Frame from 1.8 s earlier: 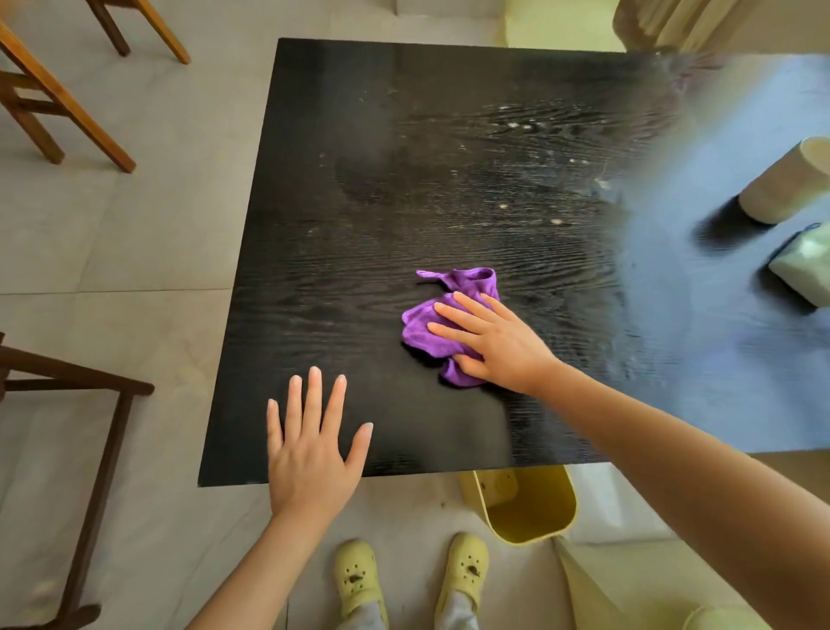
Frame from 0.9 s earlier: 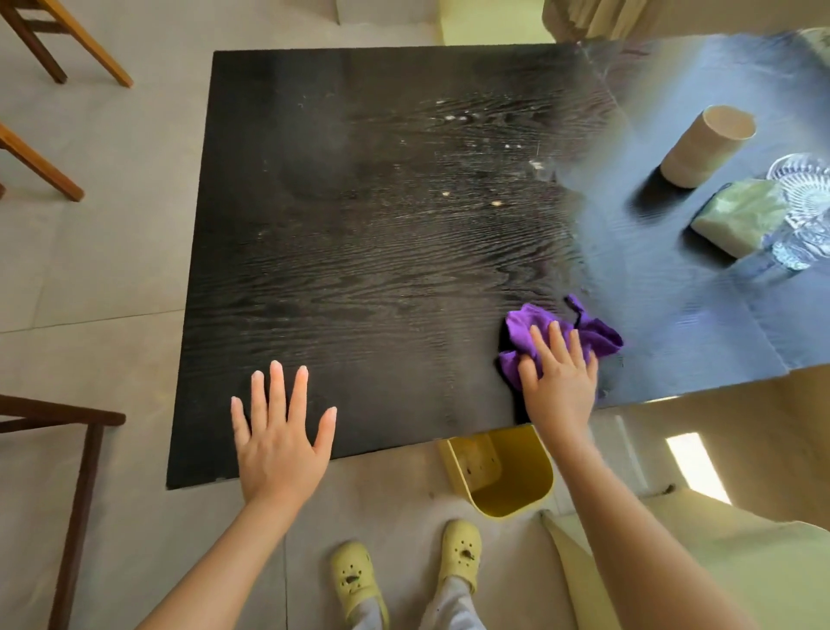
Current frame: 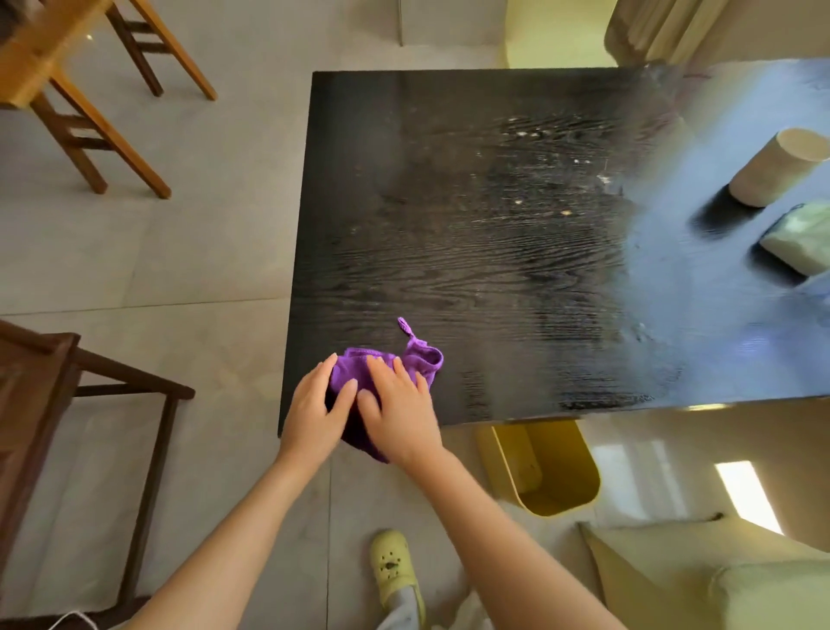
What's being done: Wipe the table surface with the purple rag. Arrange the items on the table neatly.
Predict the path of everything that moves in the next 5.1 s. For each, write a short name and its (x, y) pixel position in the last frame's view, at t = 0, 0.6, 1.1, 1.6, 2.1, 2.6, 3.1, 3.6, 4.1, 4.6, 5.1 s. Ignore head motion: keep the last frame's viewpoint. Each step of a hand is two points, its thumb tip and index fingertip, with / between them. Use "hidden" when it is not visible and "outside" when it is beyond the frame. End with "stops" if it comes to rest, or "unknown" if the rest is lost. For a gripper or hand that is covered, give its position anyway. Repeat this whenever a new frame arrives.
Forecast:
purple rag: (376, 383) (394, 392) (545, 250) outside outside outside outside outside outside outside outside
left hand: (351, 381)/(333, 351) (396, 362)/(397, 355) (547, 200)/(554, 195) outside outside outside outside outside outside outside outside
right hand: (365, 389)/(369, 355) (426, 384)/(434, 367) (634, 210)/(602, 188) outside outside outside outside outside outside outside outside

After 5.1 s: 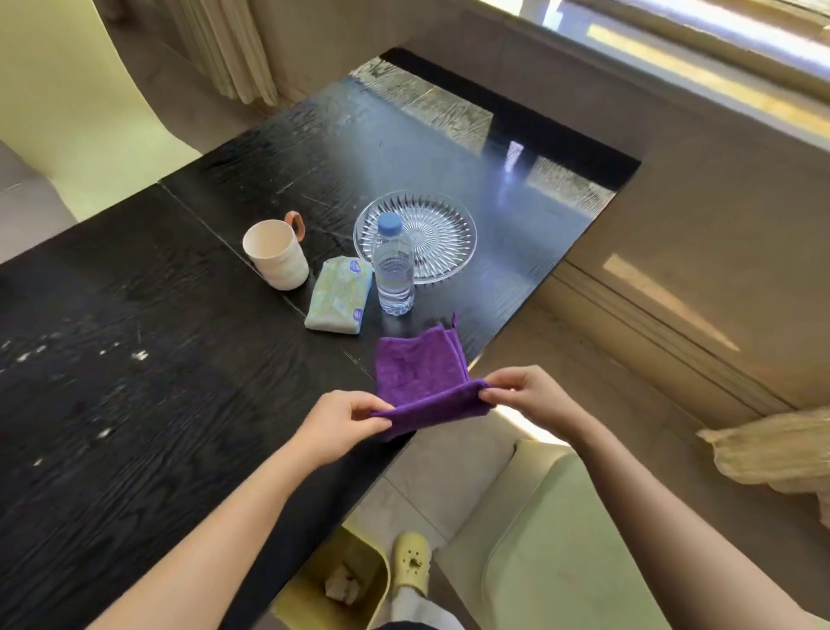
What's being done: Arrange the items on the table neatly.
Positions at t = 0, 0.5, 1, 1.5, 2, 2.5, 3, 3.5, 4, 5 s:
purple rag: (425, 381) (418, 368) (419, 367) (410, 362) stops
green tissue pack: (338, 295) (338, 295) (338, 295) (345, 289) (295, 281) (28, 290) outside outside outside outside
water bottle with blue cap: (393, 266) (393, 266) (393, 266) (392, 266) (342, 242) (59, 214) outside outside outside outside
left hand: (388, 426)/(397, 416) (378, 357)/(371, 329) (379, 340)/(353, 319) (351, 312)/(330, 301) (270, 293)/(263, 293) outside outside outside outside outside
right hand: (481, 398)/(476, 396) (444, 333)/(445, 318) (421, 335)/(429, 302) (375, 279)/(397, 244) (322, 257)/(342, 215) (13, 238)/(47, 177) outside outside outside outside

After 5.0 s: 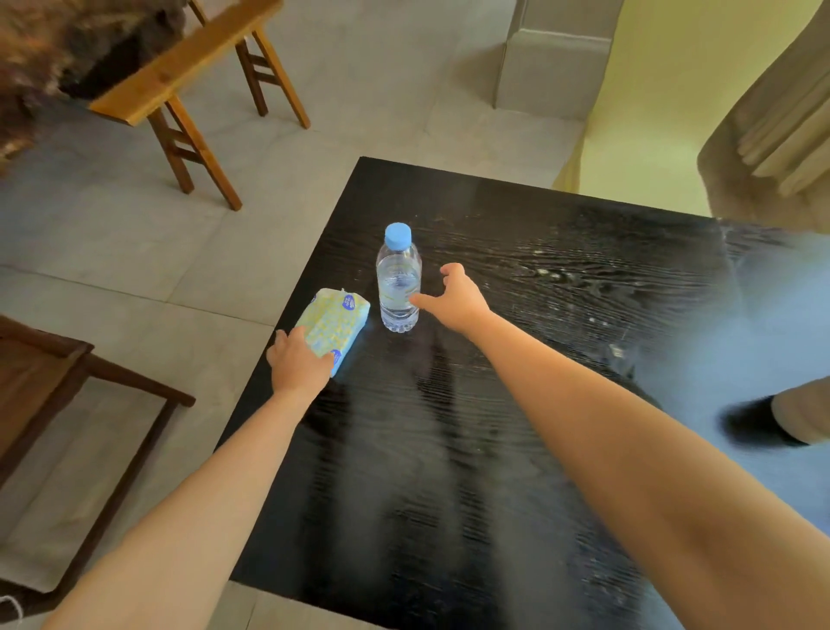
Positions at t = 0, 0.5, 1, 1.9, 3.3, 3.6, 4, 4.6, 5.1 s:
white mug with orange handle: (804, 412) (804, 412) (804, 412) (808, 395) (520, 417) (415, 439) (386, 426) (387, 395) (391, 371)
clear glass plate: outside outside outside outside (618, 361) (537, 361) (533, 373) (532, 385) (524, 384)
left hand: (331, 357)/(304, 336) (576, 352)/(545, 353) outside/(822, 391) outside (576, 468)/(532, 391) (452, 490)/(410, 413) (405, 473)/(374, 396) (387, 435)/(377, 360) (374, 408)/(384, 334)
right hand: (411, 298)/(445, 266) (655, 363)/(645, 337) outside outside (697, 424)/(705, 409) (600, 417)/(604, 402) (578, 430)/(584, 424) (584, 445)/(607, 441) (428, 384)/(426, 386)

